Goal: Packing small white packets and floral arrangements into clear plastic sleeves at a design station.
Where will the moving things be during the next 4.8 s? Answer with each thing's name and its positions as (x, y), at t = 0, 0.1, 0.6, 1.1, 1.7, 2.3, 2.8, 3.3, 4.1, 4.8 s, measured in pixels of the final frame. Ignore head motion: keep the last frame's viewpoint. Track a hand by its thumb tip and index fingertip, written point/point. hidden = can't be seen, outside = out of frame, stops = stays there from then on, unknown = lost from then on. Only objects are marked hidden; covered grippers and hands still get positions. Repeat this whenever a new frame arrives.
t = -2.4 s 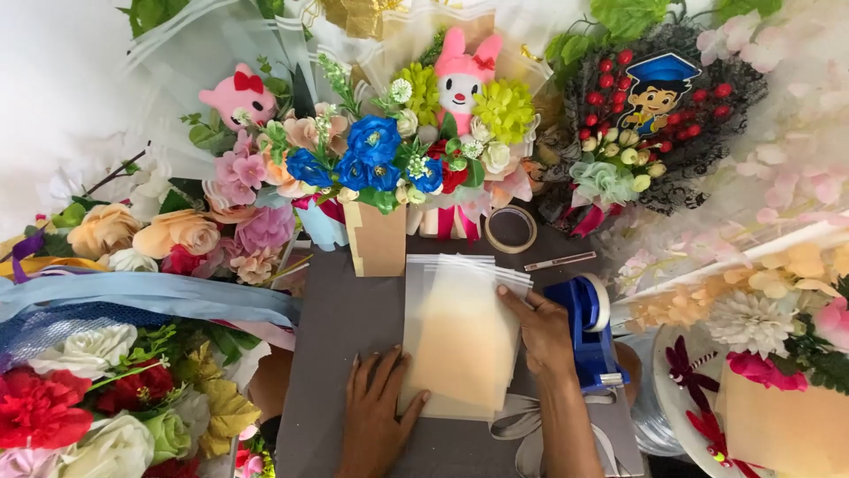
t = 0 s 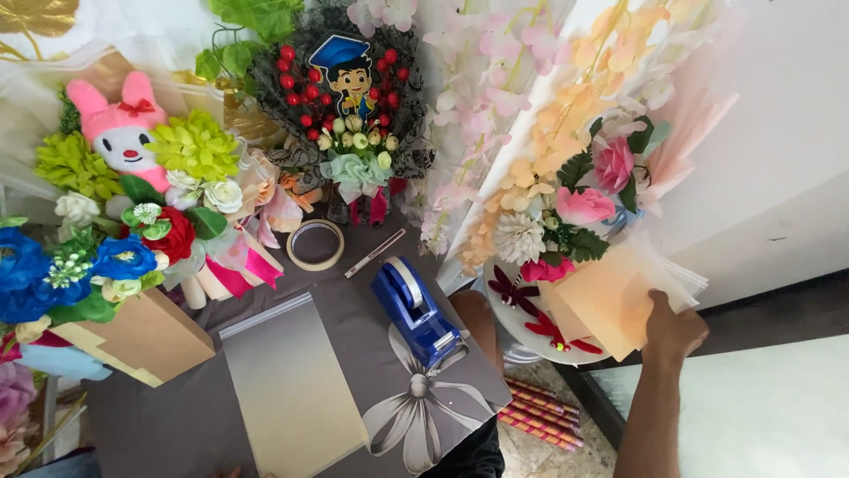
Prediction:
stack of translucent peach wrapping sheets: (629, 295) (628, 294) (602, 298) stops
pair of translucent cream wrapping sheets: (293, 388) (293, 388) (293, 388) (293, 388) (293, 388) (297, 380) (318, 410) (291, 443) (286, 440) (276, 433)
right hand: (651, 292)/(666, 321) (650, 291)/(662, 309) (670, 286)/(707, 308) (361, 437)/(378, 399) (327, 425)/(362, 382) (329, 406)/(345, 383) (364, 425)/(369, 410) (361, 435)/(376, 452) (371, 431)/(378, 439) (366, 436)/(375, 446)

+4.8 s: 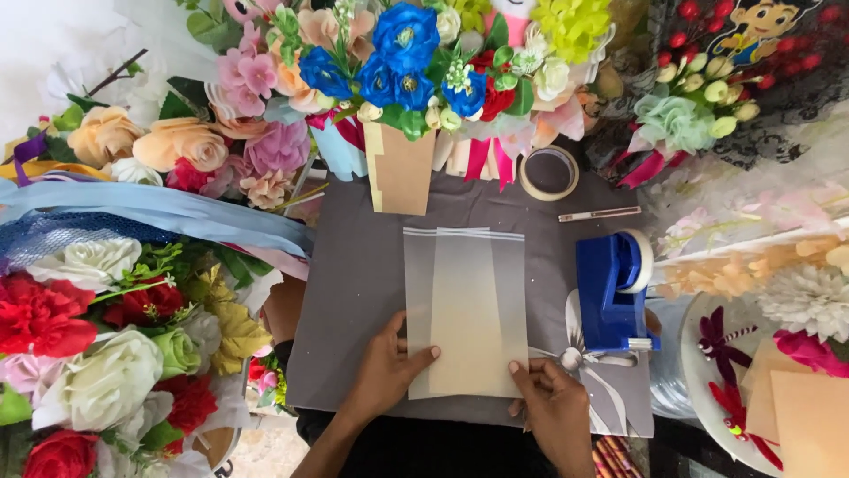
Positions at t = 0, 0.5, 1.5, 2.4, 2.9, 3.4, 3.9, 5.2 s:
blue flower arrangement in cardboard holder: (399, 121) (399, 121) (399, 121) (401, 118) (398, 122) (472, 334) (460, 378) (465, 372)
left hand: (439, 349)/(430, 316) (426, 343)/(406, 308) (428, 342)/(403, 296) (412, 354)/(405, 332) (409, 362)/(399, 336) (389, 369)/(390, 352) (444, 438)/(441, 429) (451, 431)/(447, 428)
right hand: (513, 366)/(512, 379) (511, 363)/(512, 376) (507, 364)/(509, 379) (407, 205)/(429, 173) (414, 199)/(426, 182) (490, 435)/(484, 402) (482, 476)/(475, 456) (488, 469)/(483, 454)

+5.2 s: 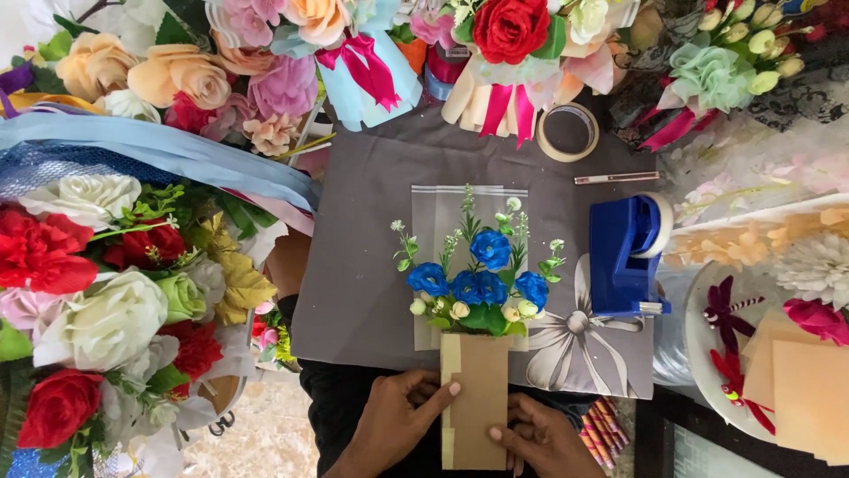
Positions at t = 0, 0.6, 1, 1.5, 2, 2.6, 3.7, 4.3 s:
left hand: (457, 386)/(452, 383) (460, 382)/(451, 392) (460, 382)/(449, 395) (430, 353)/(431, 341) (433, 346)/(437, 328) (446, 353)/(438, 331) (460, 357)/(431, 346) (460, 356)/(430, 346)
right hand: (491, 423)/(485, 410) (492, 420)/(485, 406) (492, 420)/(485, 408) (491, 418)/(484, 406) (492, 417)/(486, 405) (493, 413)/(487, 403) (487, 379)/(486, 350) (486, 374)/(486, 345)

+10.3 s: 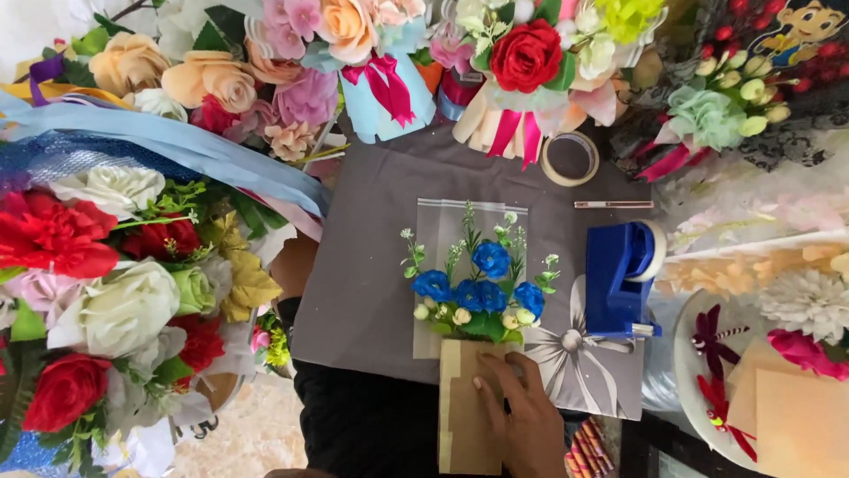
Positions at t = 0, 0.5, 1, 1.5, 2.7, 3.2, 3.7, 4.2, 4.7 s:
blue flower arrangement in cardboard holder: (476, 337) (473, 338) (473, 341) (472, 343) (472, 344) (473, 344) (473, 344) (472, 349) (442, 308)
right hand: (480, 386)/(482, 358) (479, 386)/(481, 359) (479, 386)/(480, 358) (479, 387)/(479, 359) (478, 389)/(480, 360) (479, 388)/(480, 359) (479, 388)/(481, 360) (479, 395)/(484, 366) (459, 373)/(467, 342)

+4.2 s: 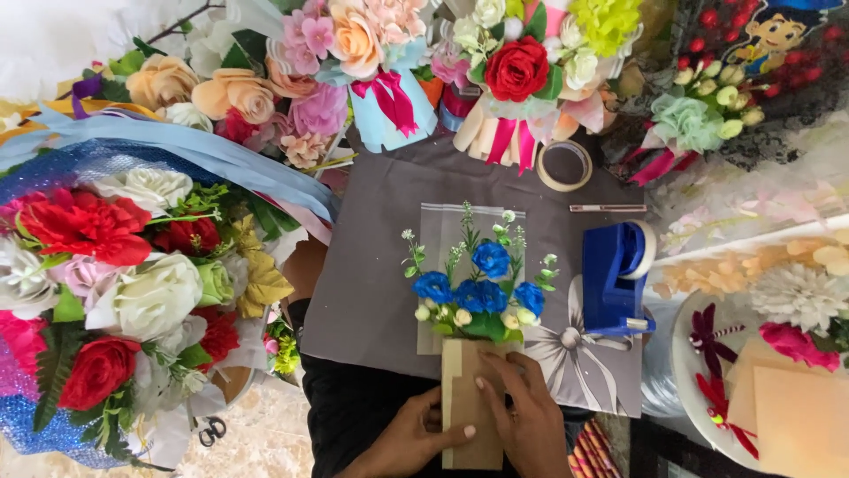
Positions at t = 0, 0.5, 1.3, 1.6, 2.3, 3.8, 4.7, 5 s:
blue flower arrangement in cardboard holder: (476, 336) (447, 292) (369, 106) (371, 101) stops
left hand: (473, 421)/(473, 385) (440, 384)/(440, 338) (373, 170)/(349, 148) (373, 162)/(349, 141) (369, 202)/(339, 185) (465, 279)/(433, 233) (460, 274)/(443, 251) (465, 303)/(437, 270)
right hand: (484, 383)/(488, 356) (464, 357)/(471, 328) (390, 160)/(396, 131) (391, 151)/(396, 126) (448, 183)/(455, 161) (513, 215)/(539, 202) (508, 295)/(502, 295) (506, 292)/(502, 292)

